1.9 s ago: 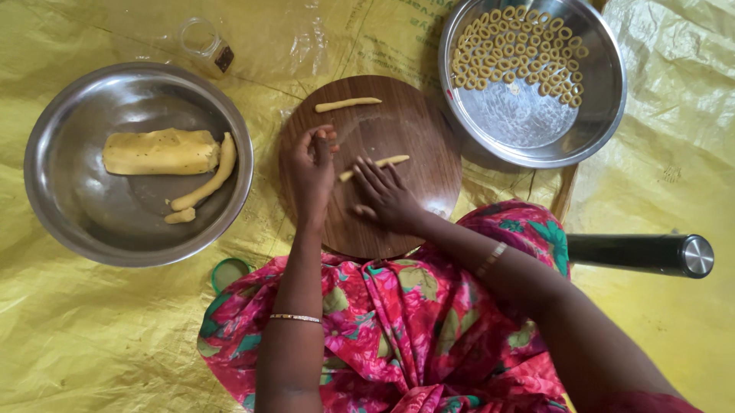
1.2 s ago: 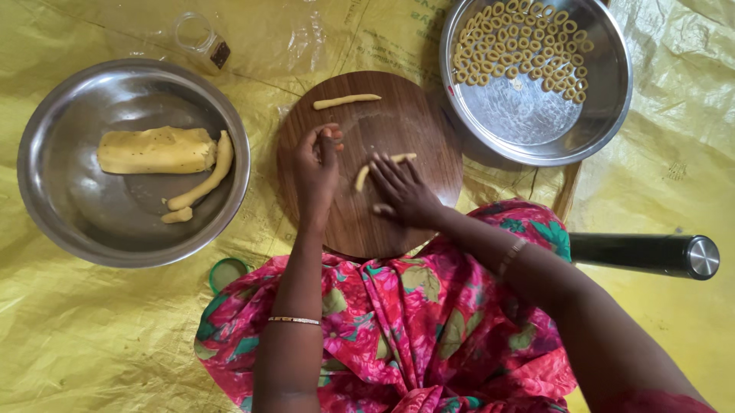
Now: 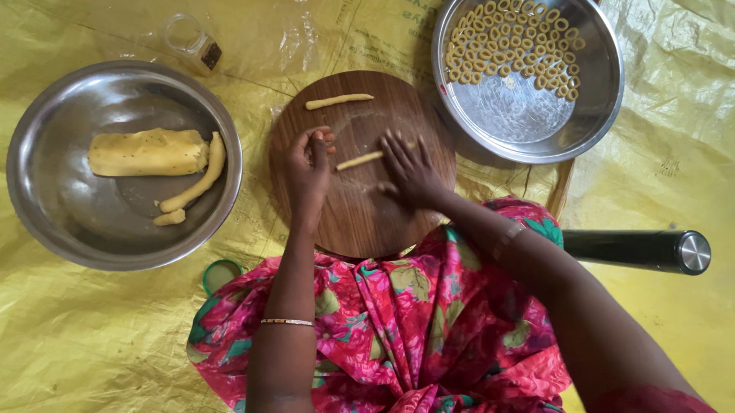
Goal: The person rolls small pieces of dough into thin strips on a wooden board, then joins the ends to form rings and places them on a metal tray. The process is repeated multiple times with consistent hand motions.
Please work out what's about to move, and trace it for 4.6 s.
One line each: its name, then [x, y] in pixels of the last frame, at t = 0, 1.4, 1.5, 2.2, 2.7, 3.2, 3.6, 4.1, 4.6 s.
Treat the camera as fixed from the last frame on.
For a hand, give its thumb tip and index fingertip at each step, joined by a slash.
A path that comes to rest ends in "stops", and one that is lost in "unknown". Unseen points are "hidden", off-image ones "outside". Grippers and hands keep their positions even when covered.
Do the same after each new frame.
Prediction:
dough strip shaped into a ring: [376, 155] [376, 140] [379, 153] [384, 160] [375, 128] [387, 152] [372, 142] [377, 129] [381, 149]
right hand: [379, 186]/[386, 141] [384, 151]/[400, 105] [397, 177]/[408, 129] [413, 172]/[418, 130] [364, 136]/[381, 89] [389, 197]/[397, 149] [365, 178]/[374, 129] [341, 163]/[352, 114] [348, 202]/[352, 151]

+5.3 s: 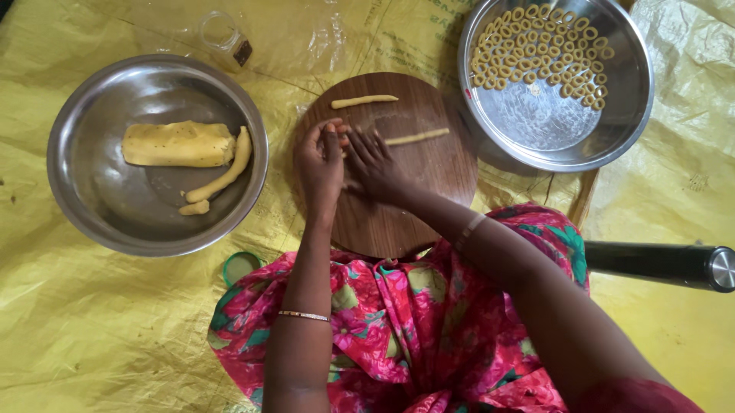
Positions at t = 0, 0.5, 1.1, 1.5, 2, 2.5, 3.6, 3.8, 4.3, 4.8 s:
dough strip shaped into a ring: [396, 141] [395, 152] [391, 150] [393, 148] [393, 155] [392, 154] [390, 141] [394, 156] stops
right hand: [343, 186]/[346, 141] [344, 211]/[347, 164] [332, 206]/[329, 170] [332, 211]/[331, 173] [453, 181]/[446, 136] [456, 175]/[445, 136] [410, 158]/[422, 121] [419, 184]/[429, 143] [420, 182]/[433, 138] [429, 178]/[440, 137]

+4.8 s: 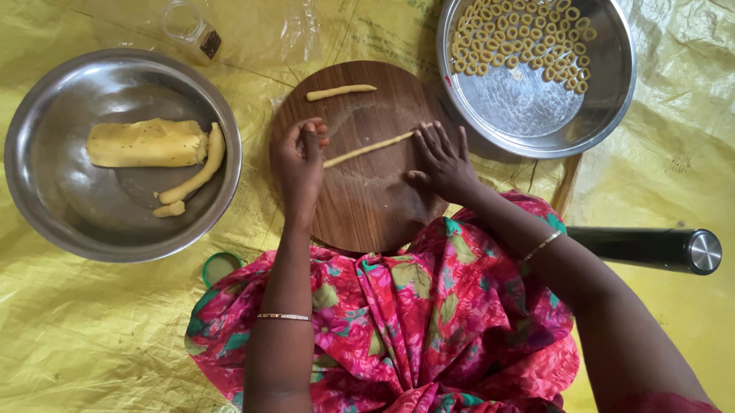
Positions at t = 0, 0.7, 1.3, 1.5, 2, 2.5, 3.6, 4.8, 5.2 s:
dough strip shaped into a ring: [372, 147] [370, 146] [376, 143] [369, 134] [374, 146] [371, 148] [357, 140] [351, 143] [362, 145]
right hand: [408, 173]/[418, 130] [415, 145]/[419, 110] [399, 170]/[405, 134] [373, 154]/[384, 113] [381, 187]/[388, 142] [380, 188]/[382, 144] [345, 177]/[355, 128] [327, 189]/[336, 140] [320, 190]/[326, 144]

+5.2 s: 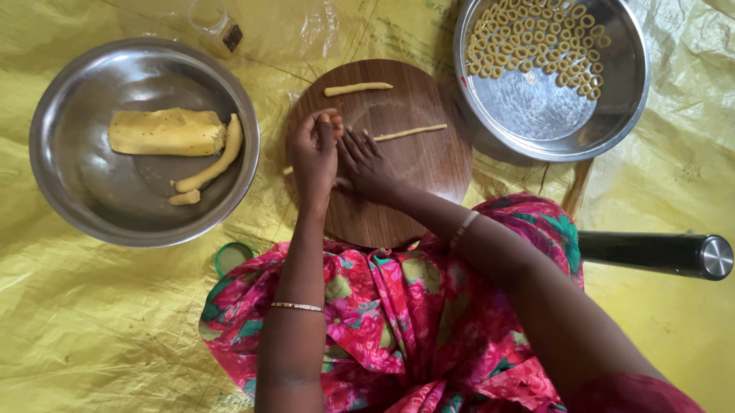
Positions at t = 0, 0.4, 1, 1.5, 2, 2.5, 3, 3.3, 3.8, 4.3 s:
dough strip shaped into a ring: [374, 139] [366, 148] [377, 147] [399, 134] [375, 159] [378, 147] [378, 145] stops
left hand: [326, 116]/[333, 113] [330, 121]/[332, 117] [310, 173]/[306, 155] [358, 138]/[349, 135] [361, 141]/[363, 142] [369, 138]/[373, 132] [370, 134]/[371, 134] [368, 133]/[373, 132] [376, 137]/[375, 129] [375, 142]/[368, 122]
right hand: [332, 182]/[339, 137] [372, 176]/[359, 153] [446, 132]/[445, 127] [440, 115]/[442, 107] [393, 152]/[385, 143] [393, 142]/[389, 137] [393, 138]/[385, 134] [390, 141]/[381, 135] [392, 139]/[383, 125] [386, 149]/[380, 132]

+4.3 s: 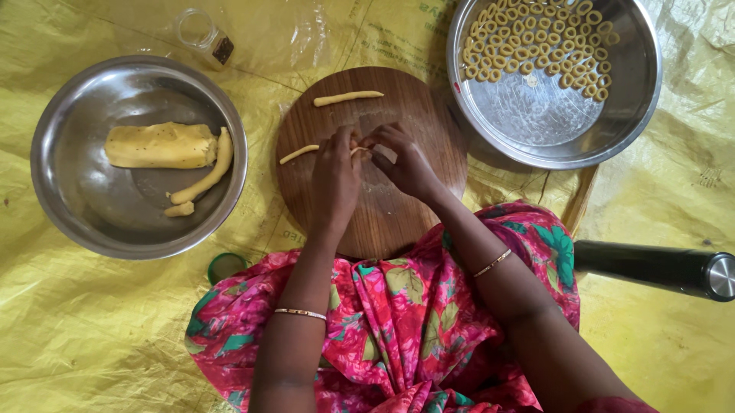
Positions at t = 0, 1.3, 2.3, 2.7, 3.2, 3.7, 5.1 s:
left hand: [360, 151]/[352, 132] [360, 144]/[363, 143] [353, 135]/[355, 136] [365, 142]/[363, 136] [359, 140]/[361, 138] [361, 144]/[364, 145] [357, 144]/[352, 136]
right hand: [371, 158]/[364, 142] [378, 140]/[371, 137] [381, 137]/[373, 131] [378, 136]/[373, 134] [374, 142]/[371, 133] [376, 143]/[373, 134] [377, 138]/[374, 128]

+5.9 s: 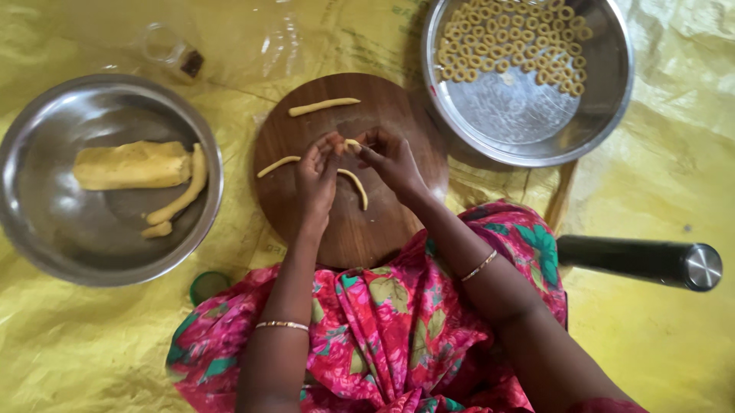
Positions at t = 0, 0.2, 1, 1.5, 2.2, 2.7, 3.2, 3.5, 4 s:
dough strip shaped into a ring: [351, 146] hidden hidden hidden [501, 82] [502, 86] hidden hidden hidden
left hand: [339, 148]/[335, 135] [339, 151]/[341, 142] [348, 153]/[350, 148] stops
right hand: [360, 146]/[360, 145] [439, 84]/[439, 79] [466, 89]/[463, 85] [467, 88]/[471, 85] [499, 79]/[502, 79] [498, 87]/[502, 81] [486, 83]/[494, 79] [485, 79]/[490, 77] [488, 76]/[489, 73]

